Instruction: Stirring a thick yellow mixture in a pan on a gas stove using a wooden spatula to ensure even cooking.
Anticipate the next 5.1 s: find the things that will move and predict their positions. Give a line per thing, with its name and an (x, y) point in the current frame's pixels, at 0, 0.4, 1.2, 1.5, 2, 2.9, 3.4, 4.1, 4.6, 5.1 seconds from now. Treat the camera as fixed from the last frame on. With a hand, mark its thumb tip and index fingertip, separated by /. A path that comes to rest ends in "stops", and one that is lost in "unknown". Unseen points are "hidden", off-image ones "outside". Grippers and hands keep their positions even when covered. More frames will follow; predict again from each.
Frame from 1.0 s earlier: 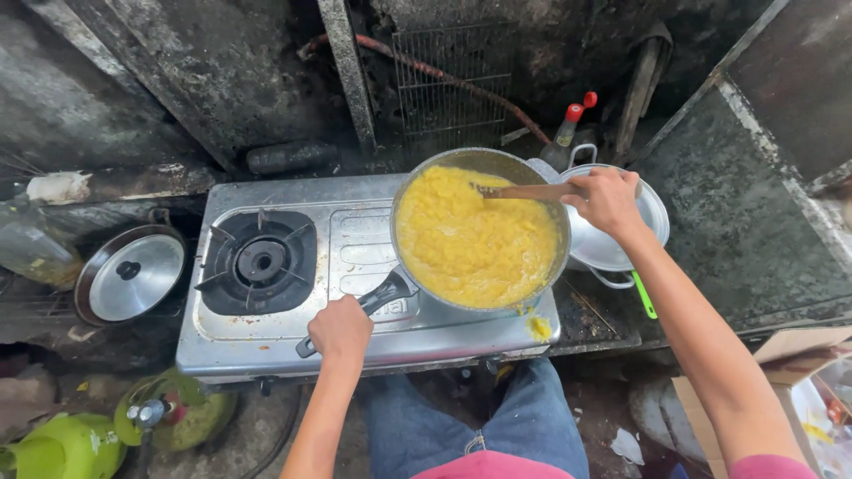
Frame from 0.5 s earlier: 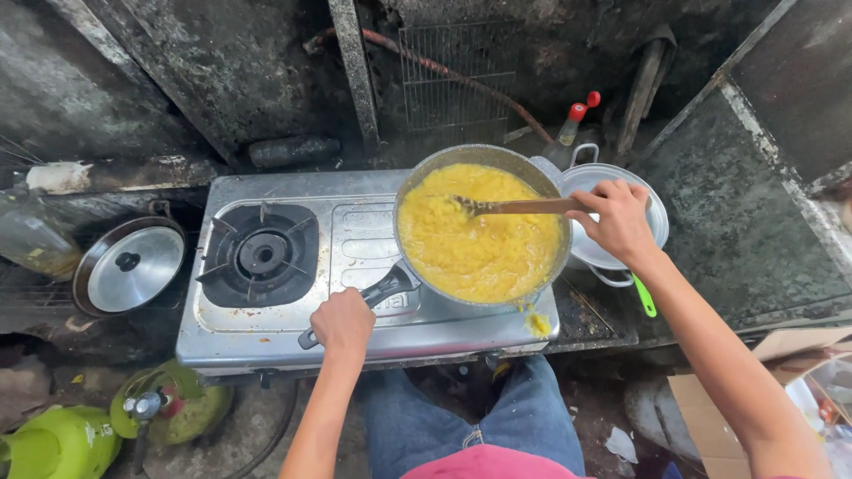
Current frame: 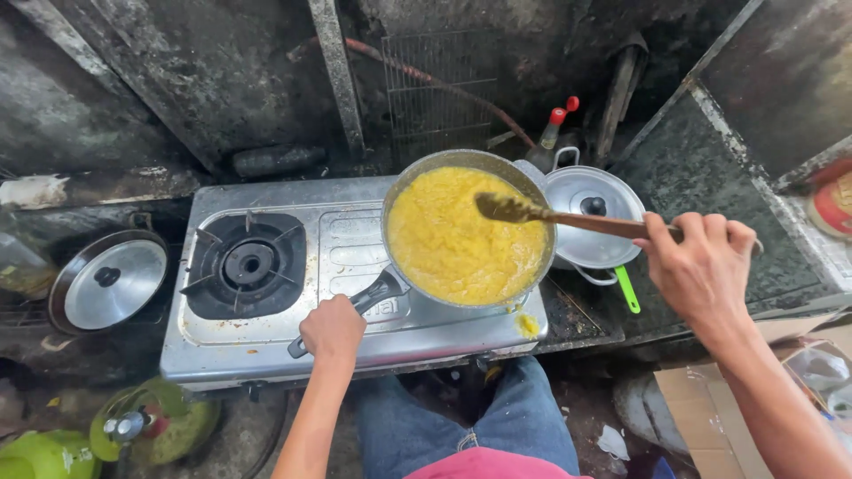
wooden spatula: (586, 222) (561, 212) (559, 235) (597, 238) (558, 241) (525, 279) (570, 238) (539, 233) (540, 255) (534, 263)
right hand: (642, 237)/(654, 222) (586, 225)/(596, 217) (595, 249)/(601, 241) (640, 251)/(651, 235) (577, 260)/(591, 257) (559, 314)/(568, 300) (613, 273)/(621, 263) (559, 248)/(566, 237) (569, 279)/(575, 264) (591, 290)/(596, 279)

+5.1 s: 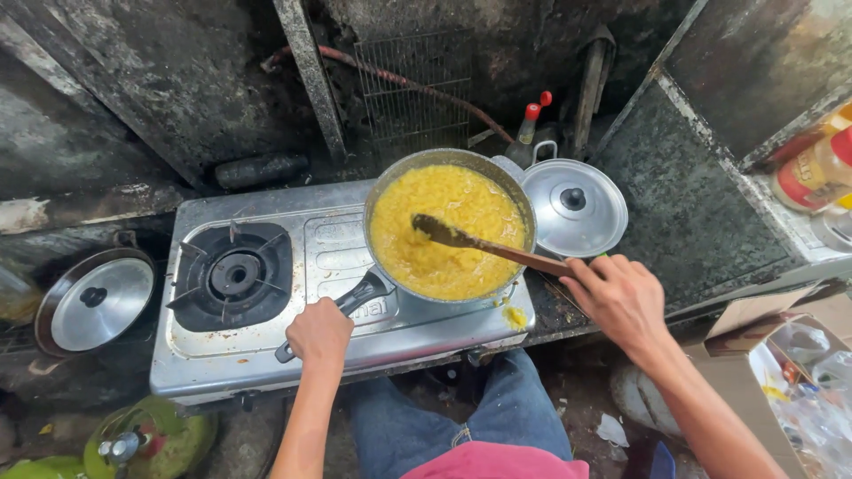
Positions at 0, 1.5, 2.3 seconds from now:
wooden spatula: (513, 254) (494, 227) (547, 191)
right hand: (569, 277)/(573, 266) (535, 231)/(541, 221) (564, 195)/(581, 189)

